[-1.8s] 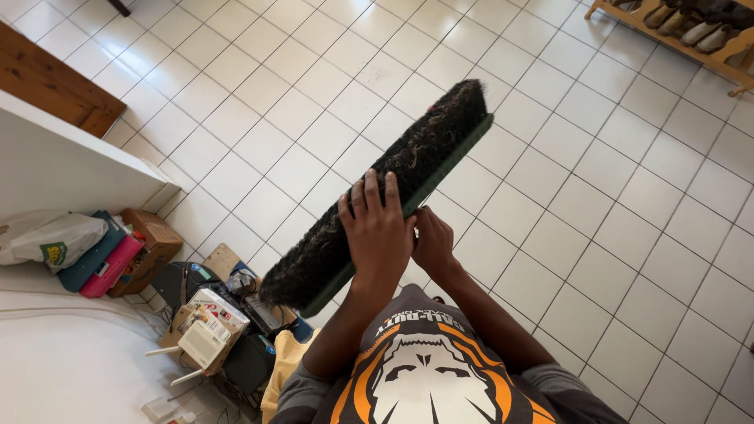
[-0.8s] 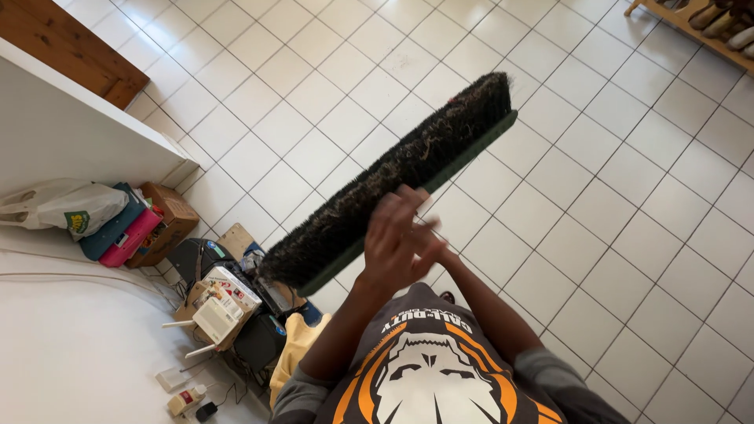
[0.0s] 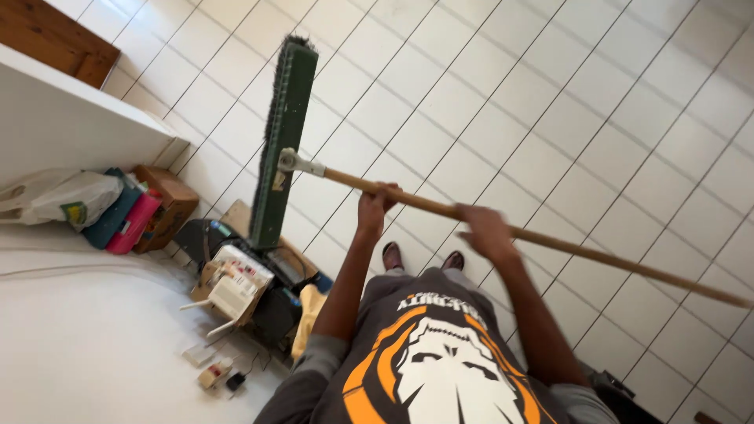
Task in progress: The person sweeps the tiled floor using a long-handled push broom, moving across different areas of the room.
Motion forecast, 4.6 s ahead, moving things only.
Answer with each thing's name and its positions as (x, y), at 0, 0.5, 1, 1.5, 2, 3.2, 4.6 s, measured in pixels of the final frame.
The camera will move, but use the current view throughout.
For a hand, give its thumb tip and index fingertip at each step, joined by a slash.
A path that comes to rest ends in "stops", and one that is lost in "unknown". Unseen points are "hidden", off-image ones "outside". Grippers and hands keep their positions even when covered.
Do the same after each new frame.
green push broom with wooden handle: (406, 198) (427, 232) (485, 254) (523, 260) (588, 294) (443, 232) (342, 269)
left hand: (382, 183)/(387, 184) (404, 209)/(406, 211) (467, 236)/(470, 240) (515, 242)/(518, 248) (562, 269)/(569, 284) (471, 232)/(472, 230) (380, 258)/(387, 262)
right hand: (458, 230)/(458, 204) (475, 259)/(467, 238) (531, 294)/(538, 267) outside (645, 339)/(641, 340) (574, 283)/(569, 286) (408, 335)/(415, 340)

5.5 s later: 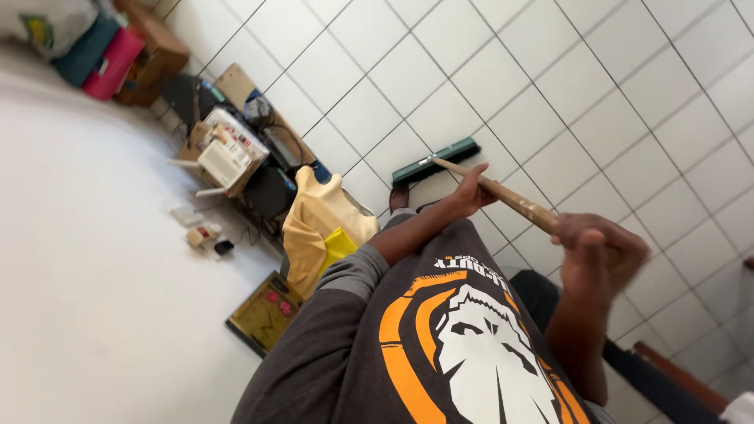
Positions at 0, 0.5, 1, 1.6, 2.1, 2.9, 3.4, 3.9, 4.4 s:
green push broom with wooden handle: (485, 183) (493, 134) (541, 88) (700, 163) (712, 107) outside (724, 5) (715, 3) outside
left hand: (485, 160)/(493, 177) (481, 142)/(486, 154) (541, 115)/(536, 125) (643, 194)/(639, 201) (681, 116)/(674, 145) (632, 20)/(636, 29) (664, 43)/(661, 51) (669, 45)/(667, 55) outside
right hand: (599, 245)/(577, 252) (593, 257)/(576, 267) (644, 173)/(621, 189) (752, 128)/(739, 149) outside outside/(740, 45) outside outside outside

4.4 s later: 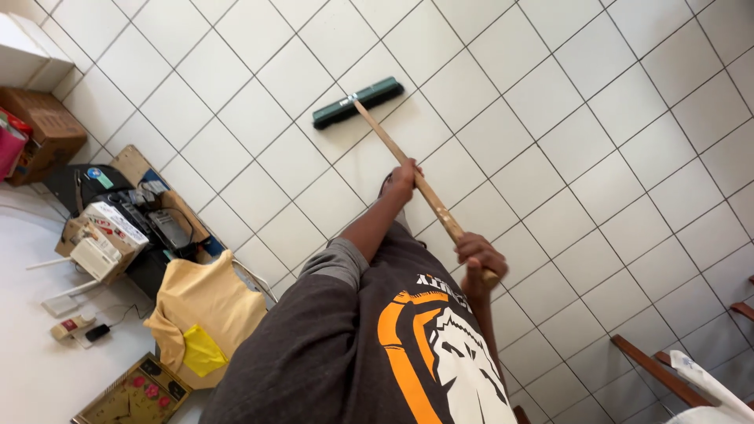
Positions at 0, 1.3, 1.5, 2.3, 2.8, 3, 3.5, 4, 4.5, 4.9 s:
green push broom with wooden handle: (397, 152) (548, 200) (542, 185) (493, 70) (640, 162) (678, 208) (731, 209) (718, 108) (682, 19) outside
left hand: (415, 157)/(419, 165) (534, 212)/(534, 226) (536, 203)/(527, 214) (513, 111)/(508, 120) (574, 138)/(571, 144) (622, 197)/(617, 202) (684, 172)/(698, 207) (652, 109)/(657, 141) (630, 26)/(613, 51) (657, 34)/(657, 43)
right hand: (473, 258)/(466, 267) (505, 171)/(511, 186) (541, 173)/(539, 180) (560, 141)/(554, 156) outside outside (723, 166)/(723, 182) outside outside outside

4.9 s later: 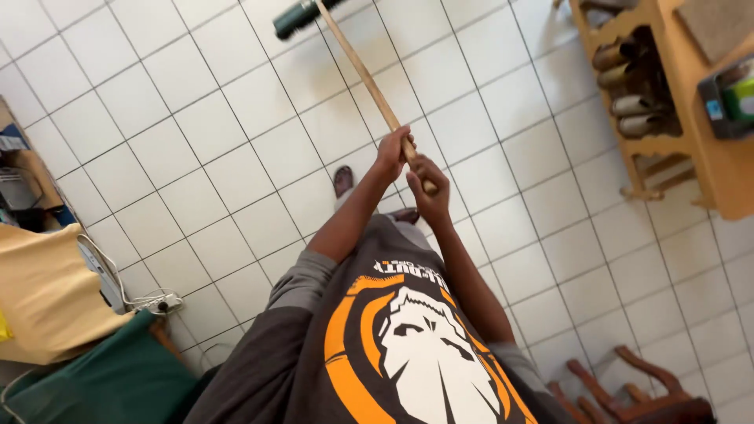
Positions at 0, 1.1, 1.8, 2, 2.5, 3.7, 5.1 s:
green push broom with wooden handle: (370, 85) (405, 124) (393, 50) (419, 97) (390, 59) (538, 141) (511, 112)
left hand: (405, 126)/(408, 134) (420, 132)/(424, 140) (409, 73)/(415, 80) (418, 99)/(421, 109) (405, 74)/(408, 84) (525, 166)/(521, 180) (504, 109)/(499, 121)
right hand: (408, 174)/(416, 183) (477, 233)/(471, 239) (487, 129)/(473, 156) (486, 108)/(482, 140) (475, 112)/(469, 133) (555, 127)/(555, 145) (614, 192)/(597, 203)

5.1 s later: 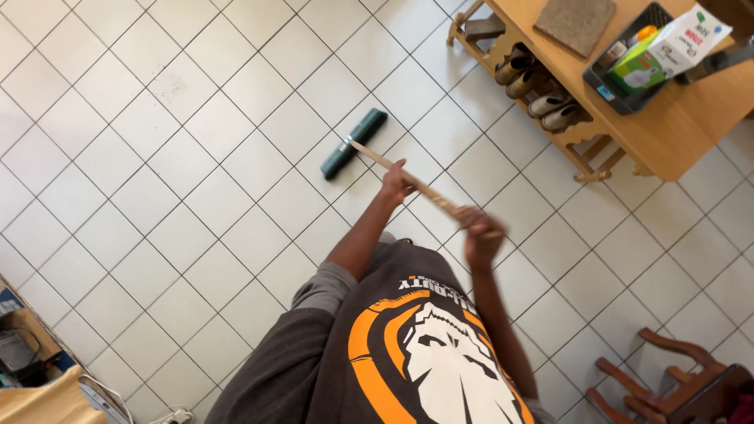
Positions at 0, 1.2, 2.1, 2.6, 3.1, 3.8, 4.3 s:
green push broom with wooden handle: (395, 170) (387, 111) (383, 90) (341, 98) (312, 81) (312, 99) (366, 139)
left hand: (403, 160)/(407, 169) (395, 121)/(397, 125) (394, 106)/(399, 109) (363, 108)/(368, 111) (354, 100)/(362, 102) (329, 111)/(340, 108) (364, 138)/(374, 147)
right hand: (473, 228)/(473, 237) (408, 112)/(423, 130) (411, 75)/(431, 92) (399, 132)/(415, 134) (383, 116)/(394, 124) (356, 146)/(374, 131) (367, 120)/(380, 125)

